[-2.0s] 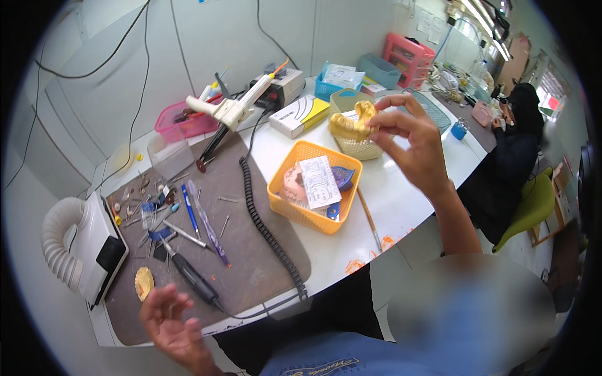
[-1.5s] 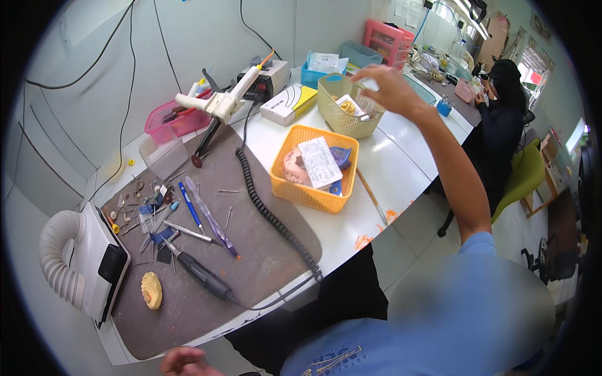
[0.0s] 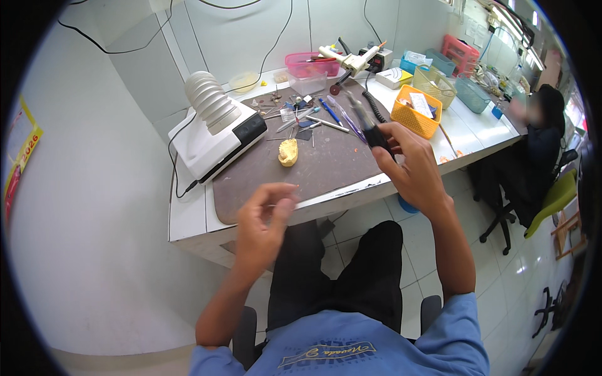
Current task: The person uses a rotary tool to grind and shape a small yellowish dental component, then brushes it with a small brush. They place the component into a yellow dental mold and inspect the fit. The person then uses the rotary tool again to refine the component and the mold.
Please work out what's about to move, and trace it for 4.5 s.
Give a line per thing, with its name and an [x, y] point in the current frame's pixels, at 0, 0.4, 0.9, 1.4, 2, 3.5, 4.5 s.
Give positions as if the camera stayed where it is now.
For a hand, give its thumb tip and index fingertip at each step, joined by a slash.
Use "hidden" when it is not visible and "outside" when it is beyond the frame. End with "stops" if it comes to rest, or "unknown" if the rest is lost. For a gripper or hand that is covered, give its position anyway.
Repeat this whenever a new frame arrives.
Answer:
black rotary handpiece: [373, 134] [420, 220] [378, 272] [366, 149] [341, 122] [313, 161] [309, 157]
left hand: [291, 200]/[295, 191] [399, 226]/[408, 189] [381, 246]/[398, 239] [298, 168]/[291, 130] [279, 180]/[262, 133] [273, 173]/[273, 149] [279, 171]/[276, 156]
right hand: [374, 150]/[377, 135] [406, 228]/[412, 200] [367, 306]/[343, 308] [323, 154]/[320, 163] [298, 127]/[293, 128] [295, 168]/[290, 146] [294, 172]/[289, 149]

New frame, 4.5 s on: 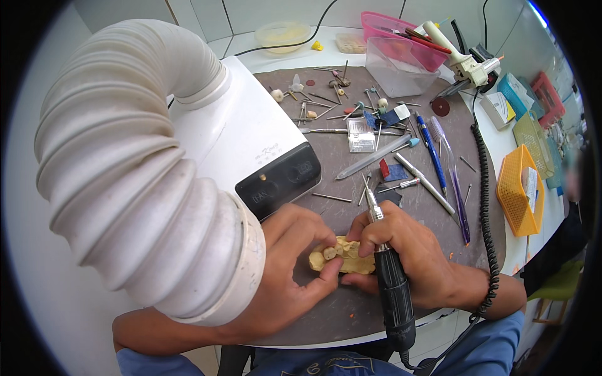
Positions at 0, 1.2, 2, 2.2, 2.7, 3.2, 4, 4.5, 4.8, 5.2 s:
yellow dental mold with orange socket: [344, 257] [346, 254] [344, 260] [344, 260] [344, 258] [344, 256] [346, 254] [357, 210] stops
black rotary handpiece: [392, 283] [388, 283] [390, 290] [391, 288] [391, 286] [395, 286] [383, 287] [397, 246] [470, 271] [442, 295]
small yellowish dental crown piece: [328, 254] [331, 249] [331, 258] [331, 259] [331, 256] [329, 253] [322, 250] [318, 248] [300, 264] [299, 262]
left hand: [326, 262]/[328, 244] [330, 261]/[330, 242] [328, 271]/[330, 249] [329, 270]/[330, 248] [327, 267]/[330, 246] [327, 267]/[329, 244] [319, 246]/[321, 239] [318, 256]/[326, 237] [299, 273]/[305, 245] [298, 274]/[293, 250]
right hand: [352, 278]/[360, 246] [354, 277]/[357, 244] [355, 285]/[351, 254] [354, 283]/[352, 257] [354, 280]/[356, 251] [353, 276]/[360, 245] [347, 273]/[354, 243] [359, 229]/[378, 192] [378, 248]/[386, 180] [348, 283]/[342, 260]

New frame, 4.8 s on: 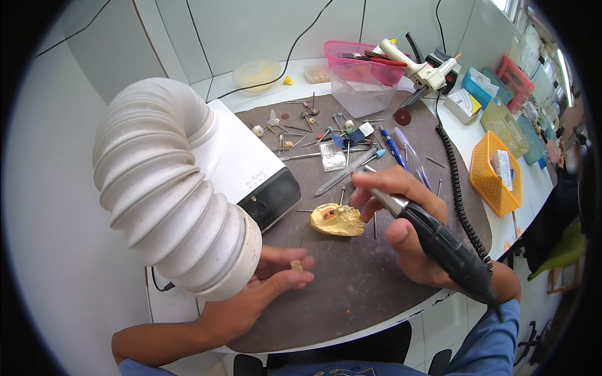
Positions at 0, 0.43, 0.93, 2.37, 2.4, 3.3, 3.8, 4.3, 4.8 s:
black rotary handpiece: [440, 244] [421, 271] [423, 285] [418, 293] [418, 293] [416, 297] [414, 299] [420, 296] [419, 299]
left hand: [297, 275]/[300, 252] [296, 276]/[290, 257] [298, 276]/[284, 257] [302, 284]/[288, 268] stops
right hand: [355, 239]/[354, 185] [338, 275]/[330, 256] [330, 284]/[338, 267] [323, 287]/[327, 272] [324, 287]/[327, 272] [323, 286]/[328, 274] [322, 285]/[324, 274] [327, 285]/[335, 275] [324, 288]/[328, 274]

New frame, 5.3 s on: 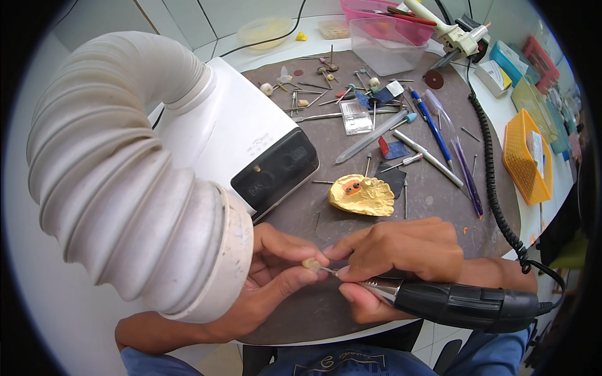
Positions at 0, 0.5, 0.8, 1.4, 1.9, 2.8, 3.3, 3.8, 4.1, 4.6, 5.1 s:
black rotary handpiece: [451, 304] [449, 305] [449, 308] [447, 309] [445, 312] [445, 306] [449, 309] [450, 314] [448, 316] [445, 317] [452, 314]

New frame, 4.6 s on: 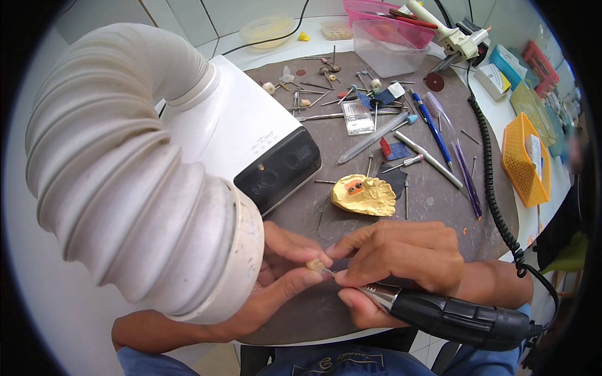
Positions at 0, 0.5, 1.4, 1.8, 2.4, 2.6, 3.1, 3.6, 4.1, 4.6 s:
black rotary handpiece: [448, 316] [454, 312] [447, 312] [448, 311] [446, 313] [448, 314] [462, 310] [465, 308] [458, 309] [450, 313]
left hand: [320, 279]/[302, 257] [312, 269]/[298, 247] [319, 275]/[304, 253] [320, 277]/[304, 255] [318, 280]/[306, 259] [316, 280]/[307, 259] [307, 270]/[302, 249] [311, 268]/[302, 243] [316, 273]/[304, 247] [319, 280]/[307, 255]
right hand: [342, 291]/[349, 274] [350, 286]/[355, 271] [345, 284]/[345, 270] [345, 285]/[347, 272] [343, 287]/[348, 273] [344, 288]/[348, 276] [354, 290]/[362, 274] [355, 289]/[367, 267] [349, 288]/[359, 269] [349, 286]/[351, 271]

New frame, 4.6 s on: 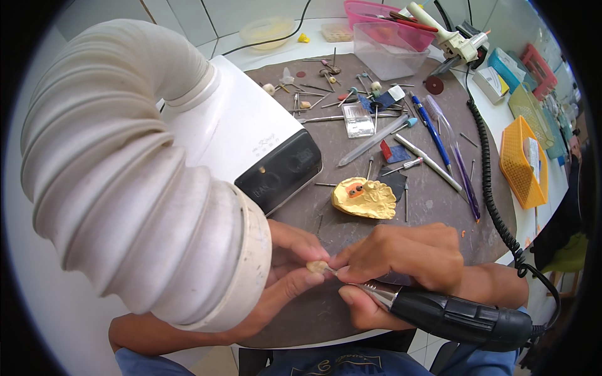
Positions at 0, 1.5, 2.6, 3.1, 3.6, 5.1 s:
black rotary handpiece: [450, 315] [451, 320] [448, 324] [448, 327] [450, 326] [434, 285]
left hand: [319, 283]/[307, 258] [316, 283]/[316, 260] [316, 286]/[315, 262] [321, 286]/[319, 263] [325, 288]/[319, 261] [341, 259]/[321, 206]
right hand: [349, 289]/[352, 274] [346, 290]/[355, 280] [345, 295]/[354, 282] [347, 299]/[355, 286] [348, 301]/[356, 286] [351, 271]/[369, 241]

